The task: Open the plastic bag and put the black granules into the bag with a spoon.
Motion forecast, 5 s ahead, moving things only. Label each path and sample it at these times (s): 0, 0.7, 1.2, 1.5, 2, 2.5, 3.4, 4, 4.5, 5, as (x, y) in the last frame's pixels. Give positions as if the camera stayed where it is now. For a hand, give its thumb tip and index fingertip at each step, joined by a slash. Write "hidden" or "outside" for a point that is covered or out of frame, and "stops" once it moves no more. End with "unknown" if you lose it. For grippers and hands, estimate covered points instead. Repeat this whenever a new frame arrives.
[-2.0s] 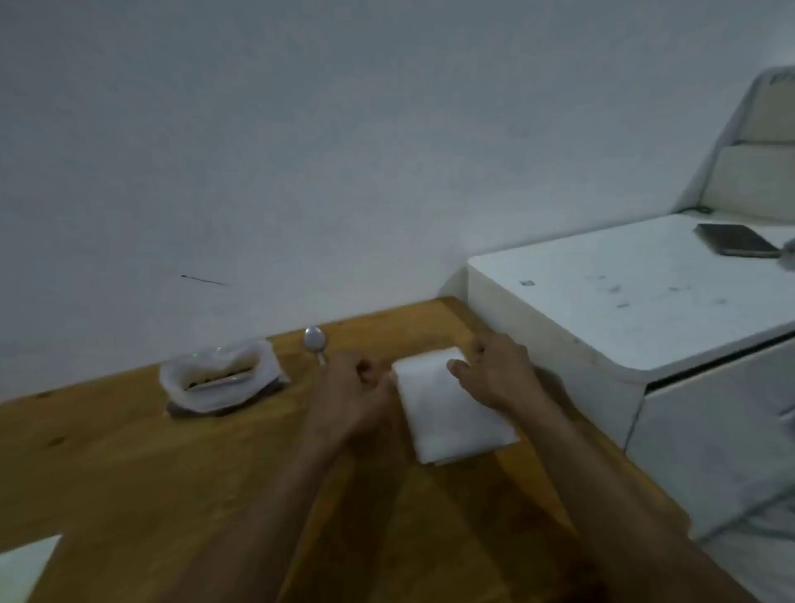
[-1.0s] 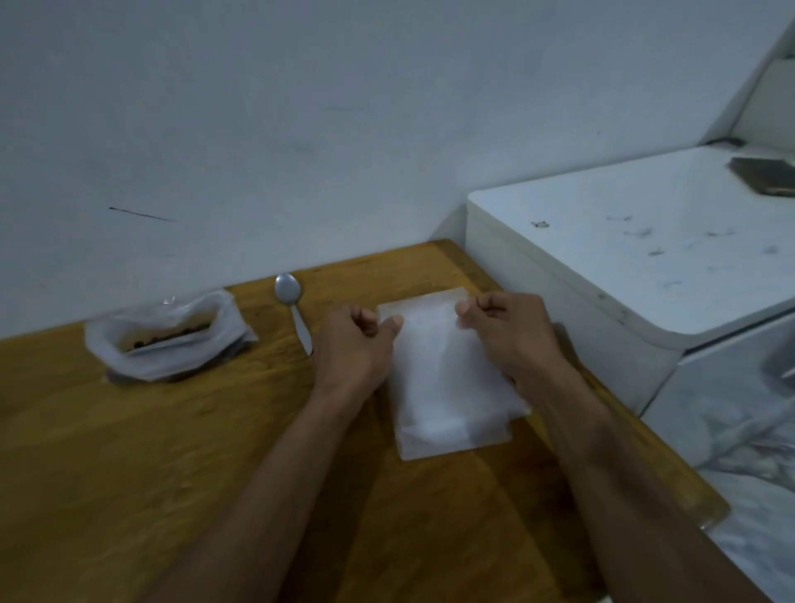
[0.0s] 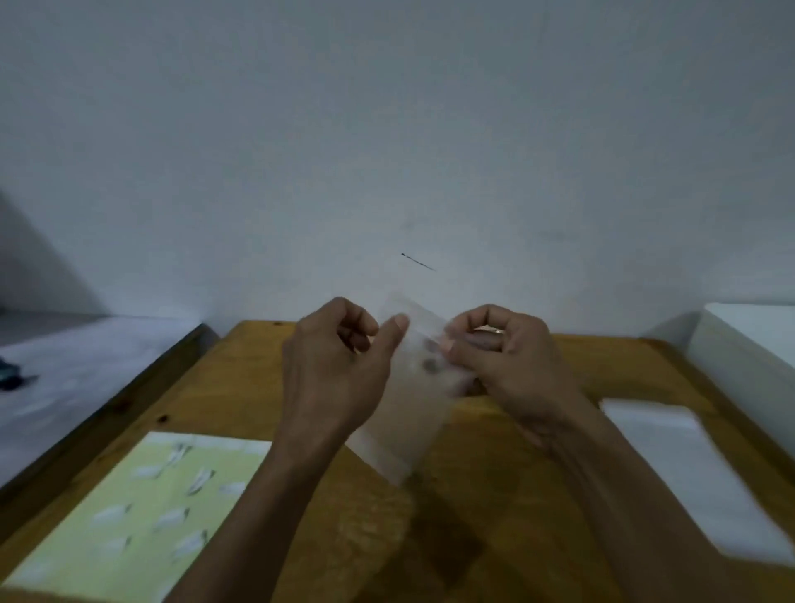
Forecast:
translucent zip pouch: (407, 392) (359, 370) (385, 385) (378, 379) (326, 363) (340, 386) (335, 374) (345, 363) (348, 366) (356, 364)
metal spoon: (503, 357) (503, 357) (503, 357) (503, 357) (503, 357) (503, 357) (504, 308) (469, 320) (457, 352) (435, 318)
left hand: (408, 314)/(380, 333) (377, 301)/(373, 335) (390, 336)/(389, 361) (384, 341)/(374, 352) (363, 401)/(358, 321) (361, 422)/(361, 351) (370, 401)/(347, 333) (376, 392)/(350, 324) (379, 393)/(355, 324) (386, 387)/(360, 325)
right hand: (439, 341)/(446, 336) (387, 321)/(370, 327) (414, 340)/(408, 349) (427, 350)/(422, 338) (362, 371)/(351, 355) (383, 371)/(378, 363) (521, 311)/(520, 318) (480, 289)/(475, 315) (480, 337)/(470, 345) (459, 294)/(445, 308)

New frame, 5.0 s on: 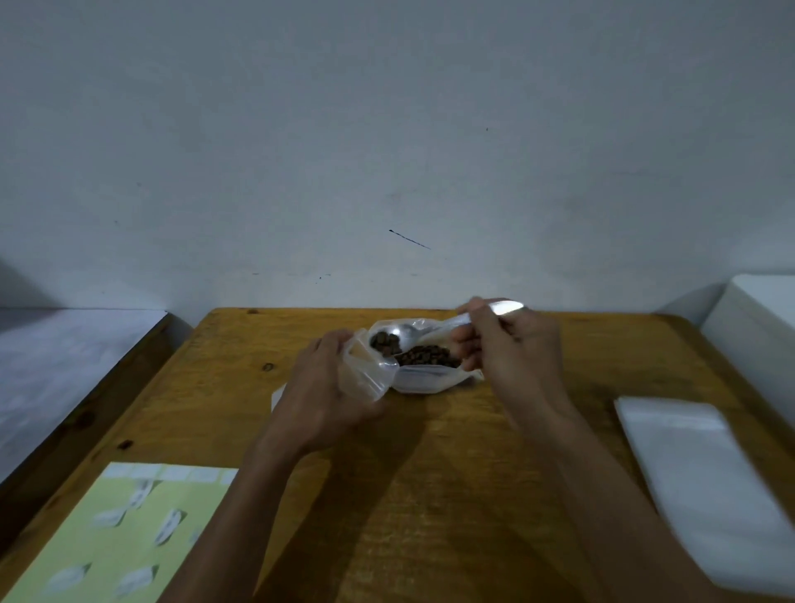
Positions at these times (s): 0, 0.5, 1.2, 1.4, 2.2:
translucent zip pouch: (352, 375) (361, 382) (368, 386) stops
metal spoon: (445, 324) (471, 351) (467, 351) (475, 348) (479, 348)
left hand: (388, 403)/(354, 327) (392, 417)/(361, 330) (401, 423)/(368, 333) (404, 421)/(367, 332) (406, 419)/(366, 336)
right hand: (475, 298)/(457, 316) (483, 337)/(468, 346) (491, 342)/(480, 347) (506, 335)/(490, 343) (503, 344)/(490, 340)

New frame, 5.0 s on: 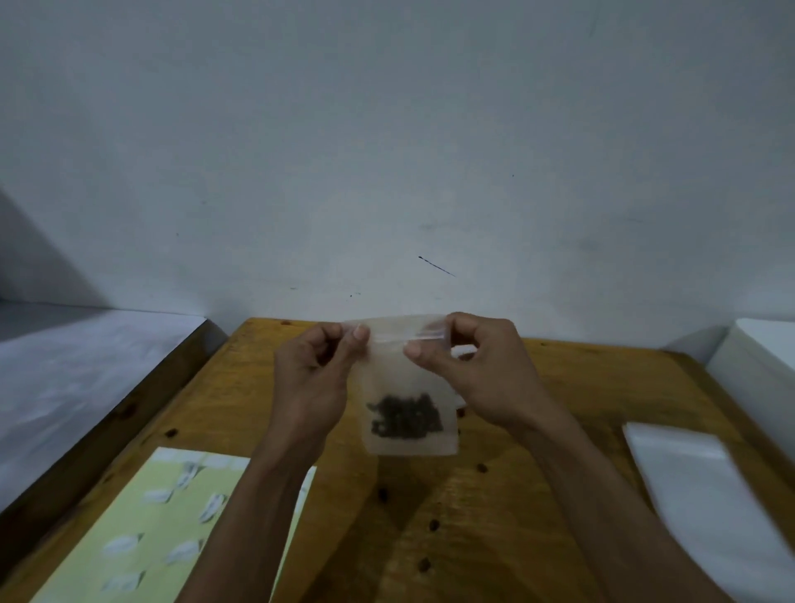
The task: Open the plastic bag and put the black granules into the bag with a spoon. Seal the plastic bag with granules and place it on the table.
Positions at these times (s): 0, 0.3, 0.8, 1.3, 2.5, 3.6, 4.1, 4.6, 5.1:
translucent zip pouch: (405, 387) (425, 387) (422, 408) (372, 511) (364, 523) stops
translucent zip pouch: (714, 510) (714, 510) (714, 510) (714, 510) (714, 510) (710, 511) (744, 483) (527, 435) (411, 397)
left hand: (363, 331)/(369, 337) (404, 349)/(410, 350) (407, 355)/(408, 368) (349, 414)/(361, 427) (367, 429)/(348, 407) (674, 459)/(631, 426) (695, 404)/(681, 411) (510, 354)/(483, 351) (418, 334)/(418, 363)
right hand: (409, 341)/(416, 343) (426, 346)/(426, 344) (448, 361)/(436, 366) (415, 424)/(411, 438) (391, 461)/(417, 435) (711, 455)/(744, 454) (777, 424)/(764, 434) (545, 373)/(559, 390) (428, 354)/(412, 350)

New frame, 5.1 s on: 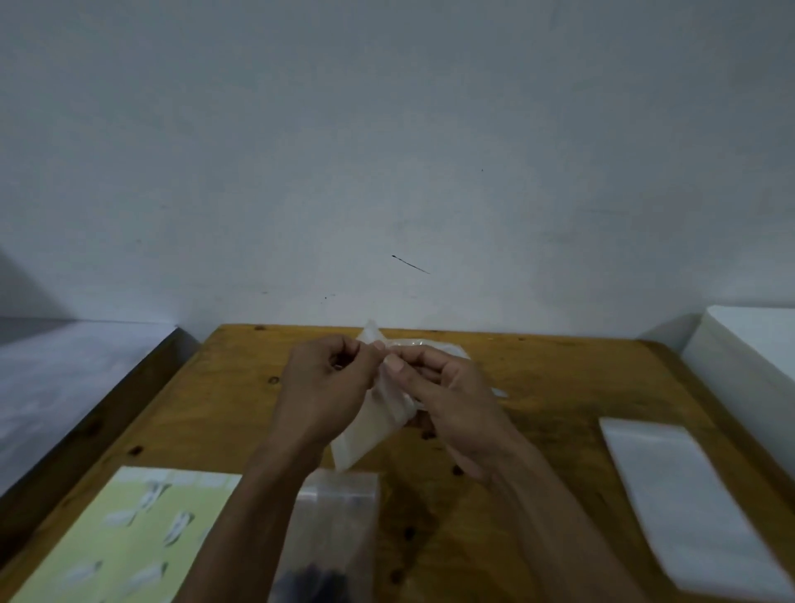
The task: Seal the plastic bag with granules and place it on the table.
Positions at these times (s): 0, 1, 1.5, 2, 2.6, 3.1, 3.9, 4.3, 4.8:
translucent zip pouch: (373, 404) (398, 411) (390, 389) (371, 388) stops
metal spoon: (497, 392) hidden hidden (438, 380) (451, 372) (455, 384) (452, 372) (468, 371) (445, 387)
left hand: (381, 338)/(382, 368) (397, 365)/(375, 390) (419, 471)/(405, 330) (388, 433)/(378, 348) (401, 445)/(381, 355) (402, 444)/(380, 356) (406, 424)/(376, 360) stops
right hand: (391, 359)/(376, 354) (429, 380)/(404, 368) (403, 408)/(403, 363) (441, 378)/(447, 366) (456, 362)/(449, 372) (460, 380)/(450, 366) (479, 358)/(460, 360) (474, 363)/(461, 358) (459, 383)/(450, 376)

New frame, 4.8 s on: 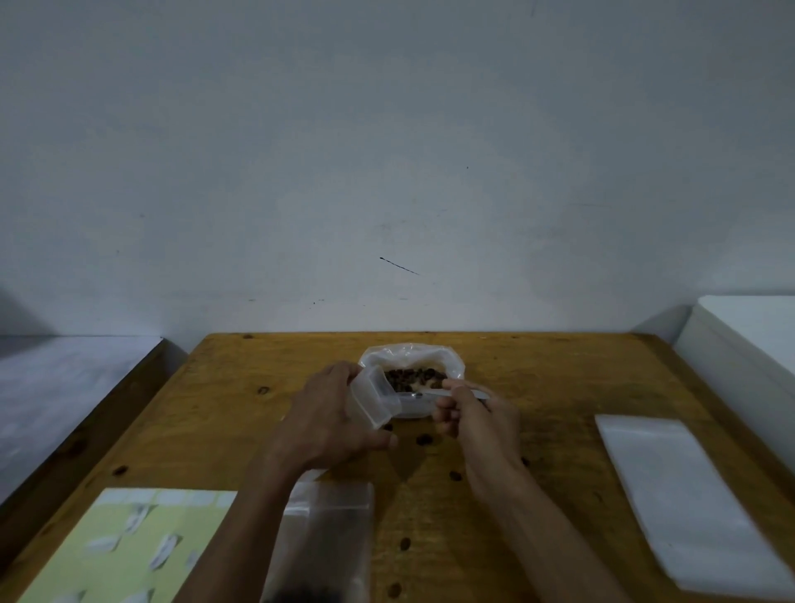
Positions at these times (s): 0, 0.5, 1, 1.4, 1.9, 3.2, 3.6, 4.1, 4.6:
translucent zip pouch: (363, 403) (363, 403) (361, 400) (361, 402) (360, 402) (323, 395) (351, 421) (395, 433) (406, 544)
metal spoon: (437, 392) (463, 367) (453, 372) (436, 390) (454, 370) hidden hidden hidden hidden
left hand: (398, 436)/(367, 365) (398, 433)/(364, 367) (396, 430)/(363, 371) (399, 435)/(364, 369) (396, 431)/(363, 371) (342, 381)/(300, 327) (342, 362)/(347, 369) (388, 356)/(393, 367) (376, 408)/(371, 427)
right hand: (452, 386)/(442, 380) (490, 359)/(474, 357) (463, 367)/(450, 357) (441, 381)/(428, 382) (479, 361)/(464, 363) (373, 332)/(379, 347) (381, 363)/(382, 354) (402, 361)/(400, 360) (452, 410)/(437, 420)

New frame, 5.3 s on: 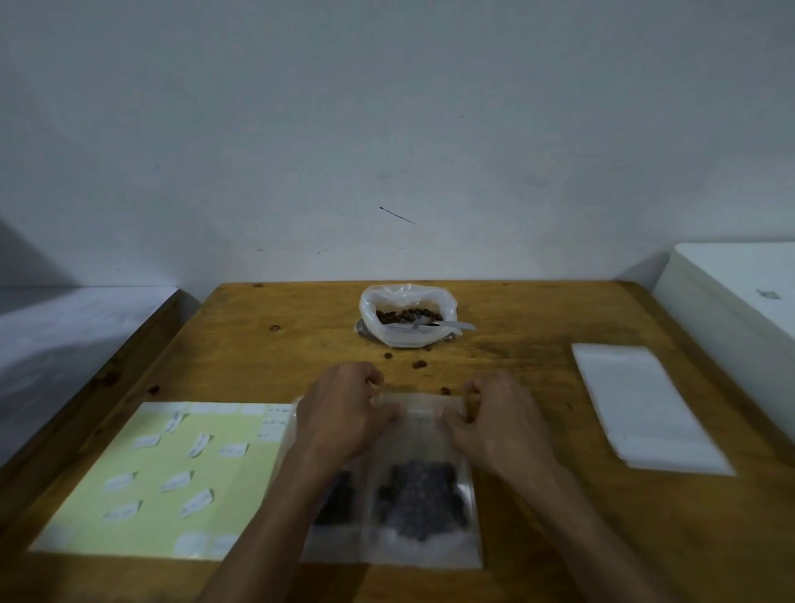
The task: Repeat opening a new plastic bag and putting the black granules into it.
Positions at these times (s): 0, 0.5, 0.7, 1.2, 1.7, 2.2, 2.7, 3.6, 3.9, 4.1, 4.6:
translucent zip pouch: (421, 479) (426, 453) stops
translucent zip pouch: (646, 408) (646, 408) (646, 408) (643, 401) (570, 373) (388, 309) (371, 307) (399, 294) (382, 316) (382, 307) (387, 317)
left hand: (403, 400)/(385, 375) (519, 356)/(506, 358) (579, 357)/(567, 367) (612, 377)/(582, 354) (557, 306)/(567, 322) (407, 254)/(392, 291) (360, 277)/(368, 296) (379, 282)/(360, 310) (383, 284)/(363, 307) (425, 274)/(388, 269) (399, 361)/(390, 285)
right hand: (439, 410)/(454, 403) (548, 353)/(566, 342) (616, 363)/(660, 357) (646, 361)/(674, 359) (597, 313)/(597, 301) (394, 297)/(392, 275) (379, 287)/(369, 282) (420, 279)/(421, 279) (406, 313)/(378, 281) (389, 293)/(384, 284) (397, 331)/(391, 302)

